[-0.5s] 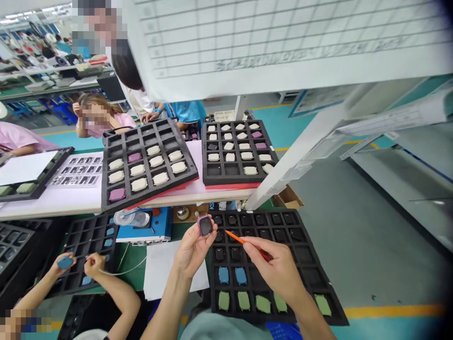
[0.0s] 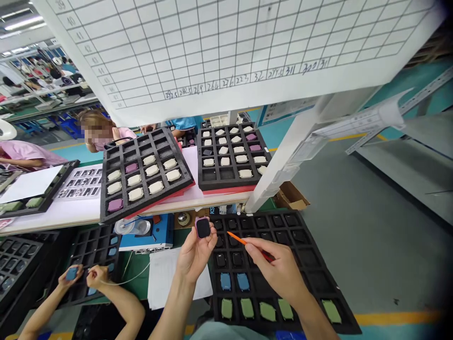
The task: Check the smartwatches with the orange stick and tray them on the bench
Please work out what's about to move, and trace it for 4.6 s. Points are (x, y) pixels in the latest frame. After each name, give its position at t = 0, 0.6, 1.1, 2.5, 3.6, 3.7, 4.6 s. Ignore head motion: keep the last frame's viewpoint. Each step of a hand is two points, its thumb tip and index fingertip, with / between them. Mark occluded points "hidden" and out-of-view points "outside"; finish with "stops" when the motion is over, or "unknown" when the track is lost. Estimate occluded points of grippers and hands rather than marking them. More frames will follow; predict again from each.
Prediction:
orange stick: (243, 243) (246, 243) (253, 233) (240, 241) (256, 236) (256, 235) (251, 239)
purple smartwatch: (203, 228) (209, 204) hidden (205, 178) stops
cream smartwatch: (208, 161) (208, 161) hidden (200, 218) (226, 172) stops
cream smartwatch: (225, 161) (225, 161) (225, 161) (225, 161) hidden hidden (213, 159)
left hand: (196, 227)/(205, 219) (208, 205)/(209, 196) (207, 167)/(211, 165) (191, 220)/(205, 209) (227, 165)/(226, 164) (227, 161)/(224, 160) (209, 159)/(213, 156)
right hand: (248, 245)/(240, 242) (251, 247)/(242, 243) (259, 239)/(249, 237) (246, 246)/(239, 244) (261, 241)/(252, 238) (262, 240)/(253, 237) (259, 243)/(248, 242)

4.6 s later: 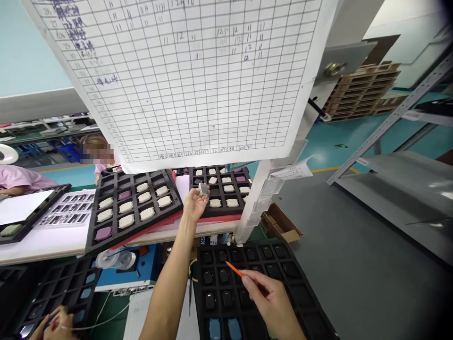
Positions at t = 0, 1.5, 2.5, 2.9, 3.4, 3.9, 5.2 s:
orange stick: (238, 272) (216, 262) (220, 266) (226, 263) (231, 266) (232, 265) hidden
cream smartwatch: (204, 190) (192, 249) (154, 179) (156, 183) stops
left hand: (201, 190)/(204, 187) (188, 247)/(200, 237) (159, 183)/(161, 177) (186, 199)/(189, 194) (185, 192)/(185, 191) (155, 175)/(156, 171) (217, 211)/(217, 209)
right hand: (244, 276)/(235, 275) (219, 265)/(212, 261) (224, 271)/(218, 268) (230, 268)/(225, 266) (234, 275)/(230, 270) (236, 272)/(232, 269) unknown

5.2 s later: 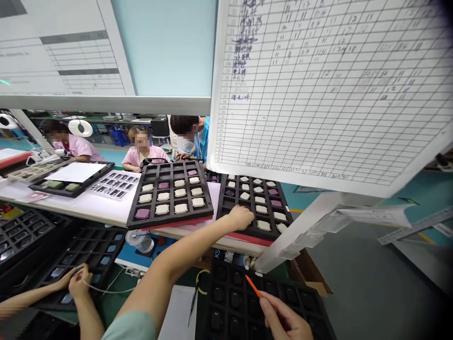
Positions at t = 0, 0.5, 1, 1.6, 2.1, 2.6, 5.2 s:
cream smartwatch: hidden (201, 180) (191, 182) (207, 255) (210, 258) (211, 259) hidden
left hand: (248, 224)/(248, 222) (201, 176)/(205, 173) (189, 180)/(194, 179) (203, 245)/(217, 246) (205, 247)/(220, 247) (204, 248)/(220, 250) (185, 167)/(191, 166)

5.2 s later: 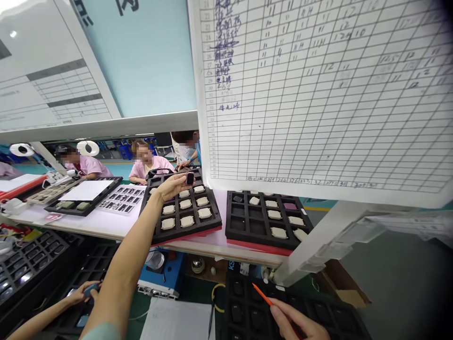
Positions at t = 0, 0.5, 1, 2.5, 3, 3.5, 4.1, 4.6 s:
orange stick: hidden hidden (261, 295) (246, 303) (253, 310) (273, 313) (295, 316) (281, 311)
purple smartwatch: (190, 178) (176, 179) hidden (170, 187) stops
cream smartwatch: (279, 232) (279, 232) (279, 232) (218, 280) (185, 225) (185, 204) (184, 185) (184, 185)
cream smartwatch: (275, 214) (275, 214) (275, 214) (275, 214) (275, 214) (275, 214) (266, 215) (257, 216)
left hand: (187, 178)/(193, 176) (174, 178)/(179, 177) unknown

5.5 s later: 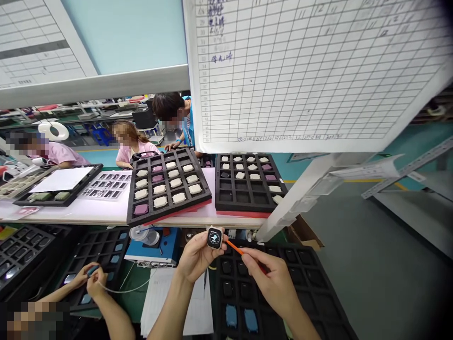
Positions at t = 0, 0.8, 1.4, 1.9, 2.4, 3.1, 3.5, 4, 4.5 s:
orange stick: (241, 252) (241, 252) (241, 253) (240, 254) (251, 262) (264, 264) (266, 266) (268, 269) (277, 266)
cream smartwatch: (214, 238) (218, 241) (218, 241) (217, 242) (199, 197) (185, 162) stops
right hand: (244, 256)/(236, 252) (246, 255)/(237, 252) (245, 255)/(237, 253) (246, 258)/(238, 255) (258, 268)/(250, 262) (270, 271)/(261, 266) (272, 272)/(262, 267) (275, 278)/(265, 271) (282, 271)/(272, 266)

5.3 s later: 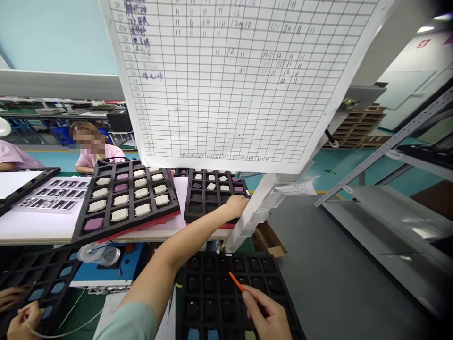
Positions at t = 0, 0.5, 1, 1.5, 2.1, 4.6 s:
orange stick: (239, 286) (231, 285) (222, 283) (213, 282) (195, 281) (232, 278)
cream smartwatch: hidden hidden (215, 201) (173, 250) (167, 267) (194, 208)
cream smartwatch: (240, 202) (240, 202) (240, 202) (240, 202) (240, 202) (198, 223)
left hand: (244, 208)/(246, 208) (249, 204)/(247, 204) (220, 204)/(217, 193) (166, 255)/(178, 236) (162, 261)/(178, 253) (193, 222)/(200, 221)

